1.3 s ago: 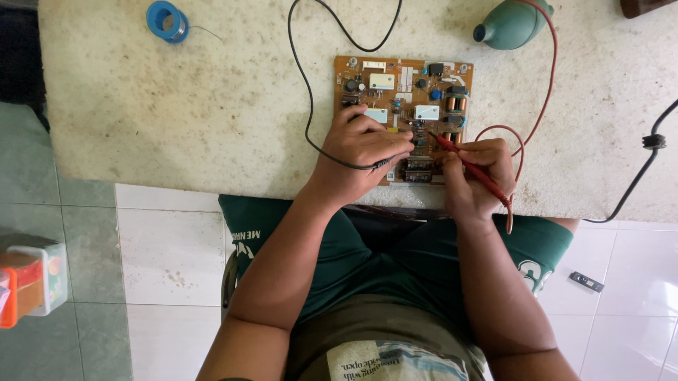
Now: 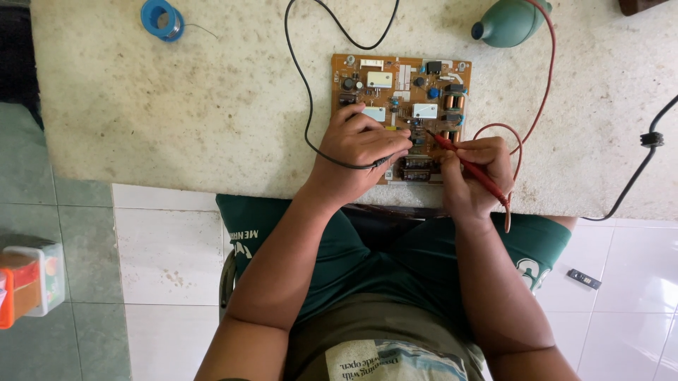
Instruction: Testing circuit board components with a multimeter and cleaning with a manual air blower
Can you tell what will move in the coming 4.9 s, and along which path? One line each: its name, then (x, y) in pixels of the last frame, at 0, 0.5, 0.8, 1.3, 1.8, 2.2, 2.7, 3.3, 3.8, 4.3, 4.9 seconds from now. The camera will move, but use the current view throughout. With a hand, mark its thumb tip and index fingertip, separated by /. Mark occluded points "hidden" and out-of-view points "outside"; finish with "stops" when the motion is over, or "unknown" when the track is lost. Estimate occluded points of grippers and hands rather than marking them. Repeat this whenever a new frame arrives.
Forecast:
red multimeter probe: (470, 167) (473, 170) (483, 163) (484, 159) (501, 150) (521, 128) (512, 127) (510, 125) (512, 126) (512, 126) (521, 131)
right hand: (452, 149)/(462, 159) (457, 150)/(465, 161) (468, 144)/(476, 157) (464, 143)/(473, 153) (483, 131)/(493, 139) (500, 112)/(509, 123) (488, 112)/(495, 122) (486, 110)/(495, 121) (486, 111)/(494, 121) (485, 112)/(495, 121) (496, 115)/(504, 119)

